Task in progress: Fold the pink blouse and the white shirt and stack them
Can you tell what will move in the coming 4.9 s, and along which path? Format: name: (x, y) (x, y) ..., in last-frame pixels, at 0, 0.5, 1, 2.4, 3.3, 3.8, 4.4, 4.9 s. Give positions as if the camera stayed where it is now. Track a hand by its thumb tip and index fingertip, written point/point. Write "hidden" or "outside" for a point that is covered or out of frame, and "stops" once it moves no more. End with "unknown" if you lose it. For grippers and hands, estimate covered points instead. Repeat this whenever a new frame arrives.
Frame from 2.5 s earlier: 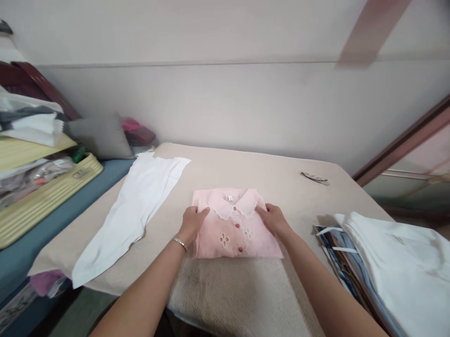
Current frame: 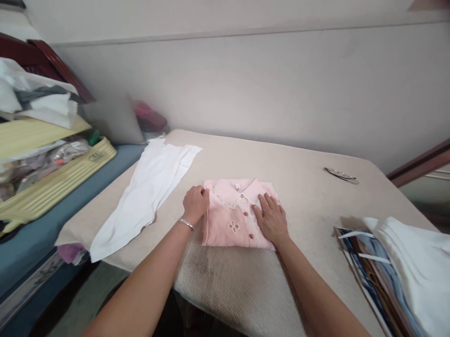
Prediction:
right hand: (256, 206)/(259, 196) (288, 228)/(291, 234) (275, 195)/(280, 198) (258, 200)/(260, 199) (275, 191)/(271, 197) (274, 192)/(270, 198) (276, 195)/(276, 202) (277, 195)/(277, 202)

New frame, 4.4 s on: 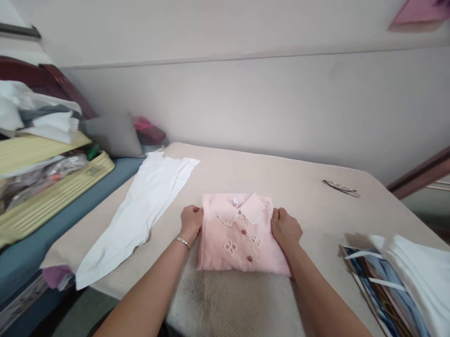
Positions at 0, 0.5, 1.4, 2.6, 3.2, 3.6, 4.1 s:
pink blouse: (240, 233) (241, 233) (240, 232) (239, 233) (245, 239) (260, 256) (260, 259)
left hand: (202, 210)/(202, 214) (203, 212)/(202, 220) (205, 207)/(204, 218) (204, 209)/(202, 212) (218, 218)/(216, 221) (222, 226)/(222, 229) (211, 215)/(212, 221)
right hand: (276, 210)/(276, 217) (276, 210)/(277, 218) (278, 209)/(277, 216) (269, 211)/(274, 218) (280, 221)/(281, 231) (301, 246)/(304, 257) (307, 243)/(301, 258)

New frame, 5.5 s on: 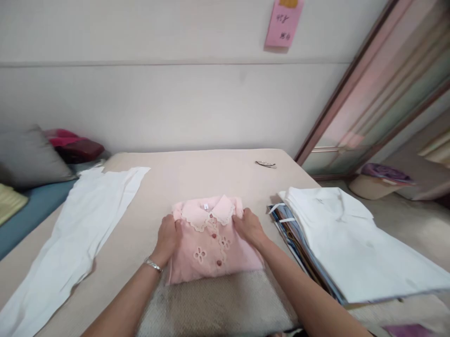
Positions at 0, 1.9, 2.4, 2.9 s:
pink blouse: (212, 238) (342, 234) (342, 236) (364, 236)
left hand: (177, 220)/(177, 222) (316, 217)/(306, 214) (346, 228)/(311, 202) (391, 250)/(352, 213)
right hand: (236, 215)/(241, 215) (386, 214)/(381, 216) (333, 201)/(335, 193) (357, 215)/(349, 201)

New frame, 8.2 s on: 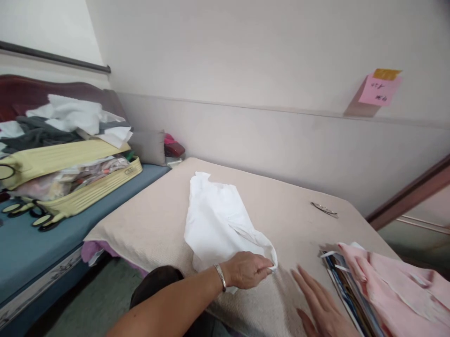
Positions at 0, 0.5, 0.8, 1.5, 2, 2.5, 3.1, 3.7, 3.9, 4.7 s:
white shirt: (219, 225) (218, 220) (225, 219) (250, 222) (254, 225) stops
left hand: (271, 273)/(268, 277) (260, 255)/(258, 254) (240, 234)/(234, 241) (253, 257)/(258, 250) (233, 214)/(229, 220) (235, 223)/(233, 215) (230, 223)/(230, 219) (227, 221)/(226, 220) stops
right hand: (294, 300)/(281, 267) (268, 269)/(261, 265) (269, 268)/(265, 270) (316, 242)/(316, 251) (312, 241)/(316, 255) (311, 245)/(313, 259) (307, 248)/(307, 249) (315, 250)/(312, 255) (317, 250)/(314, 256) (312, 249)/(309, 248)

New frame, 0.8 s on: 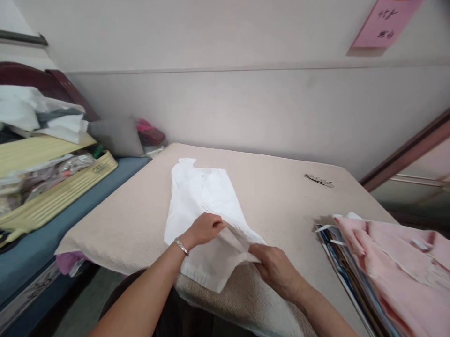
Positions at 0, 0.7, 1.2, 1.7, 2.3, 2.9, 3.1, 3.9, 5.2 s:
white shirt: (207, 211) (237, 209) (240, 212) (240, 214) (237, 216) stops
left hand: (225, 225)/(219, 234) (241, 248)/(247, 239) (215, 204)/(212, 211) (218, 214)/(217, 205) (213, 214)/(214, 209) (210, 212)/(211, 211) (211, 211)/(211, 211) stops
right hand: (259, 259)/(254, 262) (311, 222)/(312, 232) (307, 222)/(311, 237) (306, 226)/(309, 240) (302, 228)/(302, 229) (310, 230)/(307, 235) (312, 230)/(309, 235) (307, 229)/(304, 227) (302, 228)/(298, 232)

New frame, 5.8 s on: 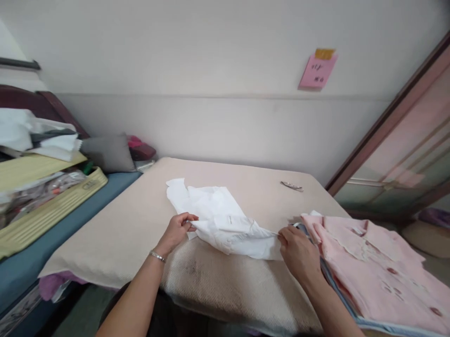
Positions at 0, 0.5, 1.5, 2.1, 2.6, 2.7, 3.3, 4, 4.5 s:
white shirt: (221, 223) (238, 265) (230, 129) (228, 214) (225, 226) (225, 226) (223, 223) stops
left hand: (194, 225)/(196, 224) (81, 213)/(102, 194) (122, 88)/(133, 87) (195, 241)/(194, 246) (179, 207)/(177, 211) (176, 208)/(174, 210) (189, 212)/(187, 214) (186, 205)/(184, 203) (185, 200)/(188, 198)
right hand: (283, 236)/(278, 240) (425, 216)/(390, 212) (386, 59)/(359, 66) (281, 250)/(272, 250) (278, 252)/(269, 249) (276, 251)/(269, 249) (279, 252)/(272, 251) (266, 256)/(261, 256) (261, 253)/(262, 257)

